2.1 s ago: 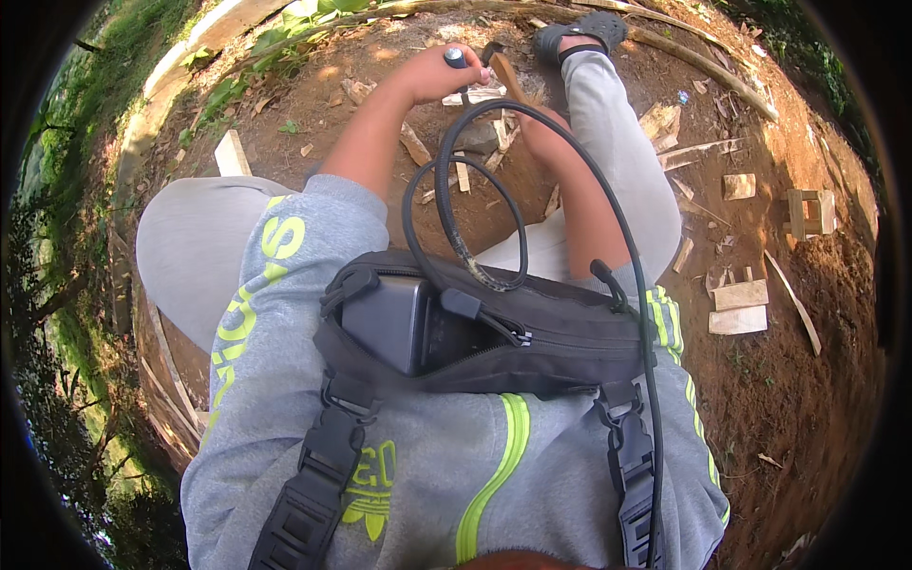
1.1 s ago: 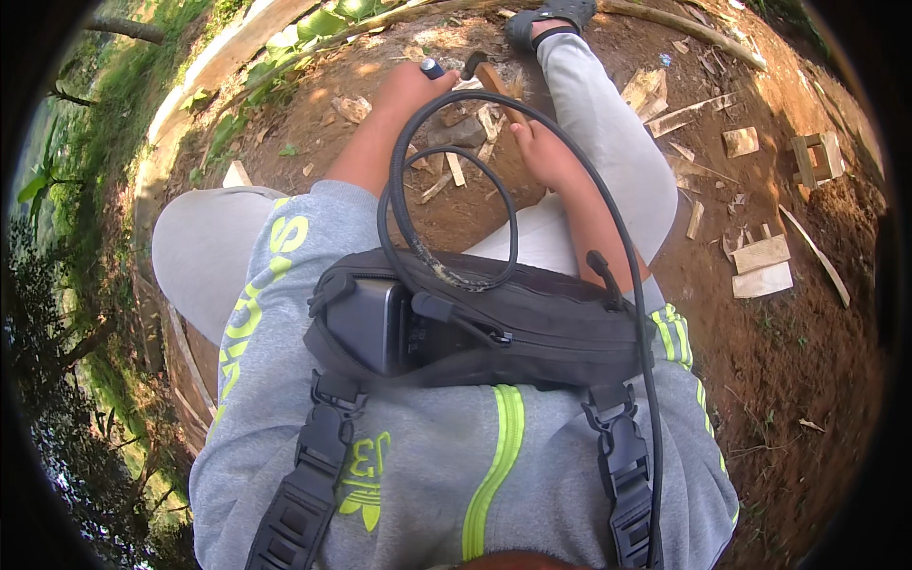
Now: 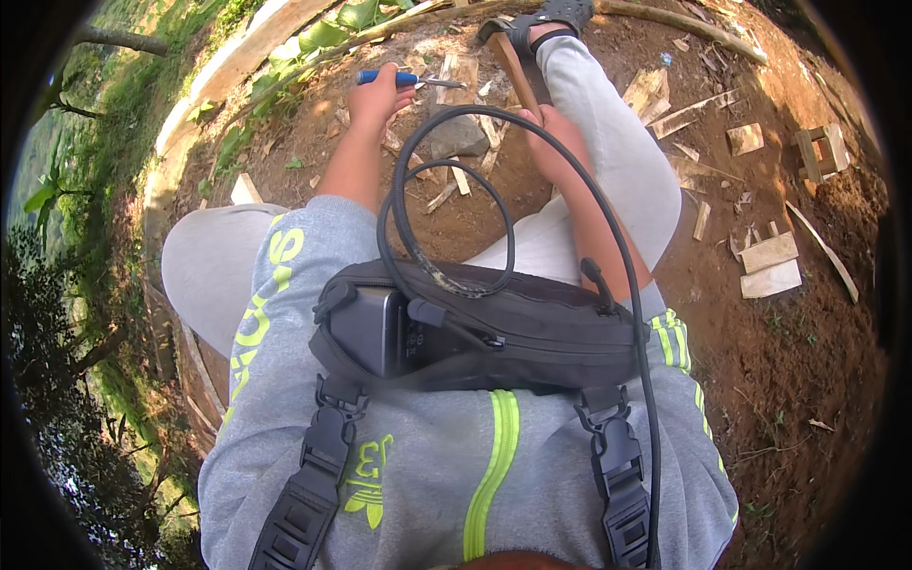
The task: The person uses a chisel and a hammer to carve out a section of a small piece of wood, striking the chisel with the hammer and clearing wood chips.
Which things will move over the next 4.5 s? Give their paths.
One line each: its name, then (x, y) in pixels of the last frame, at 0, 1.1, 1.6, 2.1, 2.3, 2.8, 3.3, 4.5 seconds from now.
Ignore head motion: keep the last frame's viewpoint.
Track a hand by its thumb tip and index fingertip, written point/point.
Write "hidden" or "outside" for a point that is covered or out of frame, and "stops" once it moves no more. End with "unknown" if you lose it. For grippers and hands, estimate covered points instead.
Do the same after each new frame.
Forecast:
blue-handled chisel: (409, 80) (442, 92) (452, 82) (444, 82) (448, 78) (448, 89) (416, 78) (455, 119)
wooden-handled claw hammer: (519, 81) (494, 128) (499, 125) (496, 110) (515, 80) (541, 56) (516, 111) (524, 179)
small notched wood block: (457, 83) (457, 83) (457, 83) (457, 83) (457, 83) (457, 83) (457, 83) (607, 123)
left hand: (390, 61)/(405, 78) (465, 95)/(444, 102) (473, 93)/(457, 101) (462, 87)/(445, 93) (464, 83)/(447, 91) (460, 81)/(444, 93) (414, 56)/(398, 81) (438, 142)/(419, 109)
right hand: (527, 112)/(535, 120) (508, 149)/(519, 154) (505, 148)/(519, 157) (509, 142)/(522, 150) (522, 115)/(530, 128) (542, 97)/(542, 113) (518, 139)/(520, 152) (640, 113)/(551, 53)

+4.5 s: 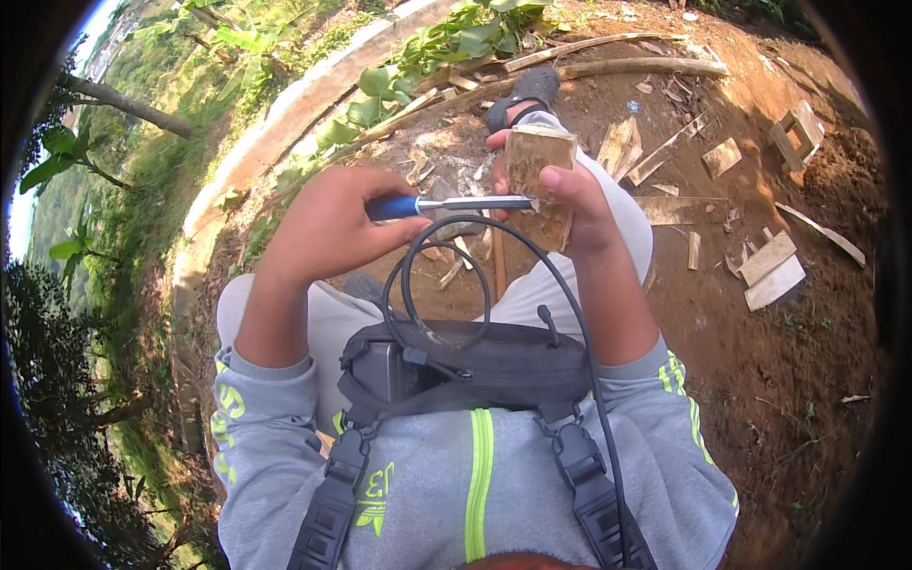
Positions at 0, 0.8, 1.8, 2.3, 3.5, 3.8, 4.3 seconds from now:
blue-handled chisel: (435, 204) (447, 319) (412, 190) (434, 207) hidden hidden hidden
wooden-handled claw hammer: (499, 249) (499, 249) (499, 249) (494, 225) (471, 193) (484, 199) (468, 216)
small notched wood block: (539, 185) (545, 277) (447, 164) (443, 209) stops
left hand: (423, 222)/(411, 199) (429, 334)/(407, 320) (410, 209)/(390, 211) (423, 225)/(416, 230) (441, 193)/(427, 189) (449, 181)/(428, 186) (450, 171)/(433, 184)
right hand: (548, 172)/(494, 142) (542, 327)/(506, 258) (485, 154)/(475, 165) (496, 251)/(499, 237) (495, 212)/(492, 218) (498, 224)/(500, 226) (494, 236)/(501, 234)

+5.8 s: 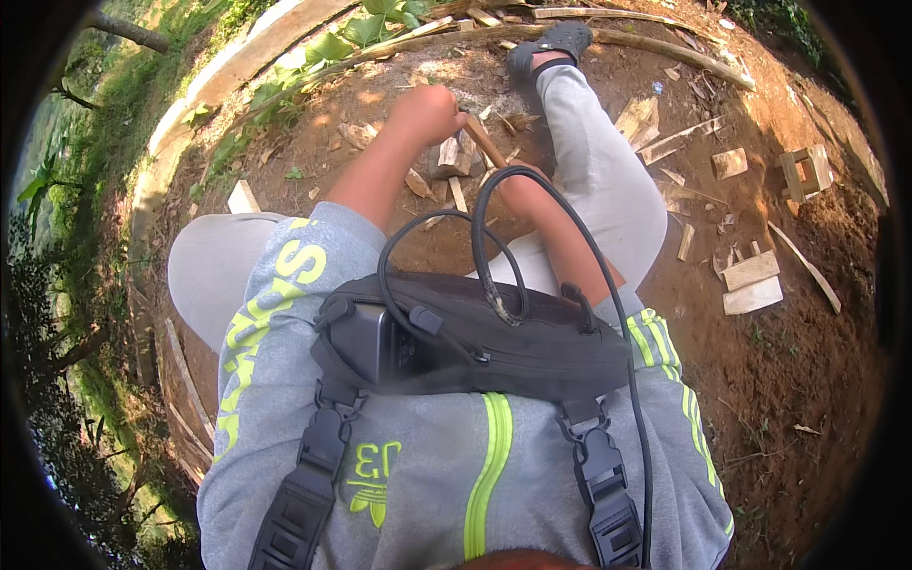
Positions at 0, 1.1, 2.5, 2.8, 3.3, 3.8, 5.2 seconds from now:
blue-handled chisel: hidden (426, 140) (426, 169) (420, 159) (434, 160) (418, 166) (409, 164)
wooden-handled claw hammer: (489, 150) (502, 117) (465, 147) (465, 139) (486, 143) (480, 135) (471, 138)
left hand: (464, 112)/(448, 116) (440, 140)/(430, 151) (446, 162)/(446, 170) (442, 142)/(433, 152) (449, 151)/(440, 164) (428, 153)/(426, 171) (431, 155)/(431, 163)
right hand: (496, 165)/(509, 172) (512, 156)/(522, 155) (480, 177)/(491, 184) (488, 171)/(497, 179) (493, 167)/(503, 182) (493, 162)/(503, 171) (486, 167)/(501, 168)

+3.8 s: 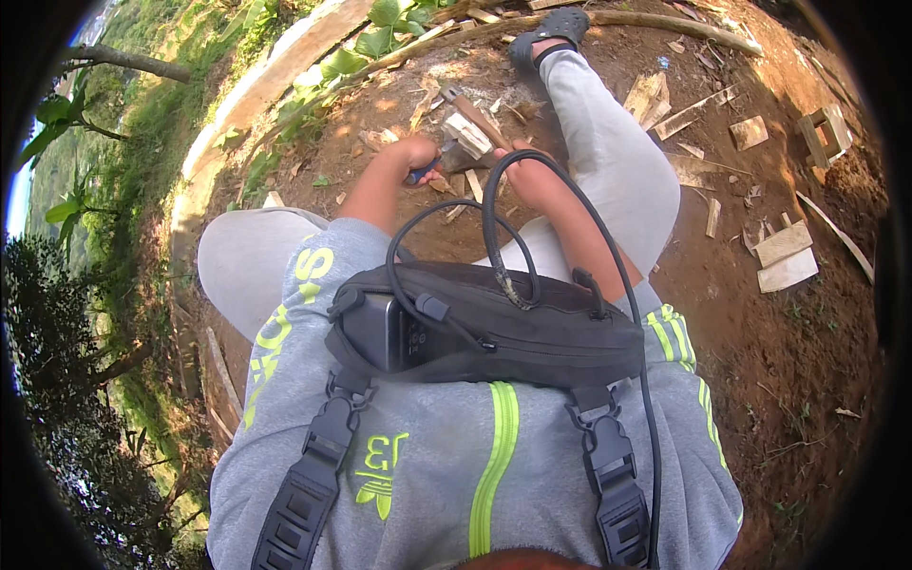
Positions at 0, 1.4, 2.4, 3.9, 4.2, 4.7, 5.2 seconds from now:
blue-handled chisel: (432, 165) (423, 163) (422, 164) (432, 127) (429, 117) (432, 102) (475, 101)
wooden-handled claw hammer: (484, 128) (476, 132) (490, 140) (497, 85) (480, 60) (524, 88) (574, 76)
small notched wood block: (466, 137) (466, 137) (466, 137) (466, 137) (449, 47) (505, 91) (513, 129)
left hand: (440, 152)/(440, 169) (442, 154)/(443, 161) (445, 149)/(445, 159) (436, 134)/(431, 149) (436, 123)/(430, 137) (433, 121)/(431, 128) (486, 121)/(470, 126)
right hand: (499, 152)/(512, 161) (493, 157)/(509, 158) (507, 155)/(523, 157) (505, 95)/(508, 96) (492, 68)/(497, 70) (543, 94)/(542, 92) (594, 92)/(595, 87)

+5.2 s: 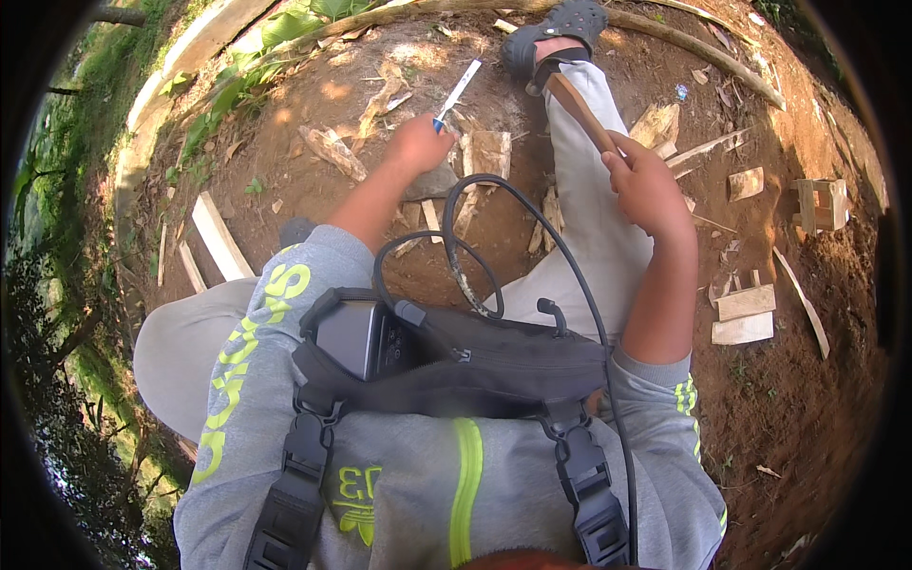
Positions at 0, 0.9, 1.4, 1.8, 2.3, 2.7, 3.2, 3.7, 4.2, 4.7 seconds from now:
blue-handled chisel: (446, 108) (455, 82) (273, 8) (235, 36) (304, 78) (404, 103) (423, 106) (362, 110) (343, 137) (384, 151)
wooden-handled claw hammer: (587, 121) (603, 100) (563, 157) (505, 201) (510, 201) (540, 181) (514, 169) (452, 190) (483, 189) (478, 192)
small notched wood block: (487, 152) (500, 145) (418, 100) (431, 188) (415, 229) (405, 200) (422, 176) (407, 190) stops
left hand: (455, 138)/(435, 139) (497, 139)/(460, 113) (404, 98)/(333, 39) (387, 108)/(292, 101) (397, 151)/(340, 129) (431, 169)/(398, 155) (436, 146)/(412, 137) (356, 130)/(348, 123) (322, 140)/(329, 131) (366, 145)/(372, 135)
right hand: (608, 155)/(608, 139) (620, 131)/(617, 114) (556, 232)/(553, 180) (506, 278)/(515, 228) (521, 266)/(527, 220) (536, 229)/(536, 199) (515, 215)/(514, 187) (483, 232)/(480, 208) (498, 229)/(500, 204) (494, 224)/(495, 198)

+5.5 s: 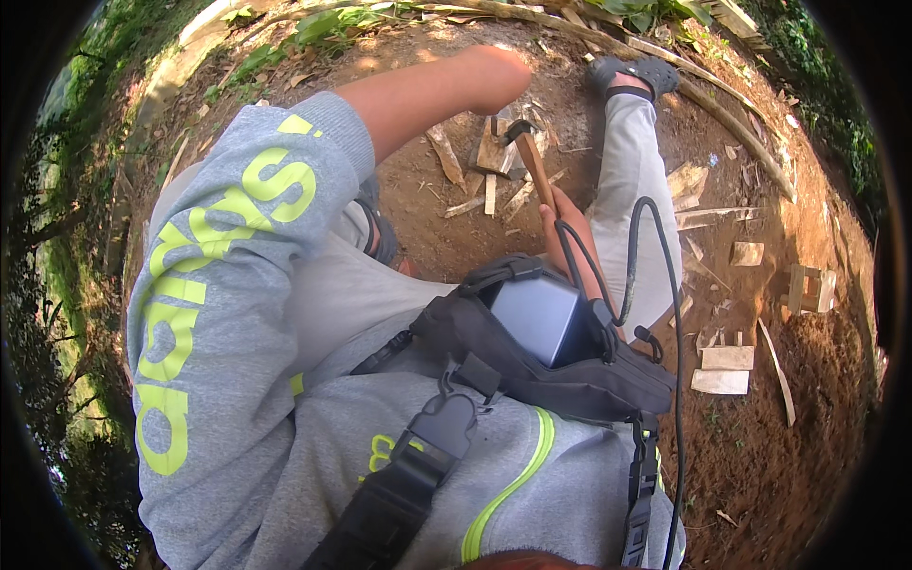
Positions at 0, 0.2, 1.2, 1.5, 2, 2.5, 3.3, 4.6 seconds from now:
blue-handled chisel: (494, 123) (495, 123) (505, 107) (498, 88) (511, 71) (506, 69) (530, 84) (546, 133)
wooden-handled claw hammer: (539, 174) (537, 172) (537, 172) (536, 169) (540, 174) (566, 162) (595, 122) (597, 133)
left hand: (484, 94)/(491, 93) (487, 97)/(486, 94) (495, 108)/(498, 101) (521, 97)/(502, 99) (535, 73)/(517, 94) (525, 69)/(514, 91) (553, 94)/(525, 97) (557, 144)/(533, 136)
right hand: (546, 207)/(550, 190) (546, 206)/(550, 188) (542, 204)/(546, 189) (542, 202)/(546, 191) (547, 207)/(554, 190) (565, 194)/(567, 182) (598, 163)/(603, 152) (544, 151)/(563, 152)

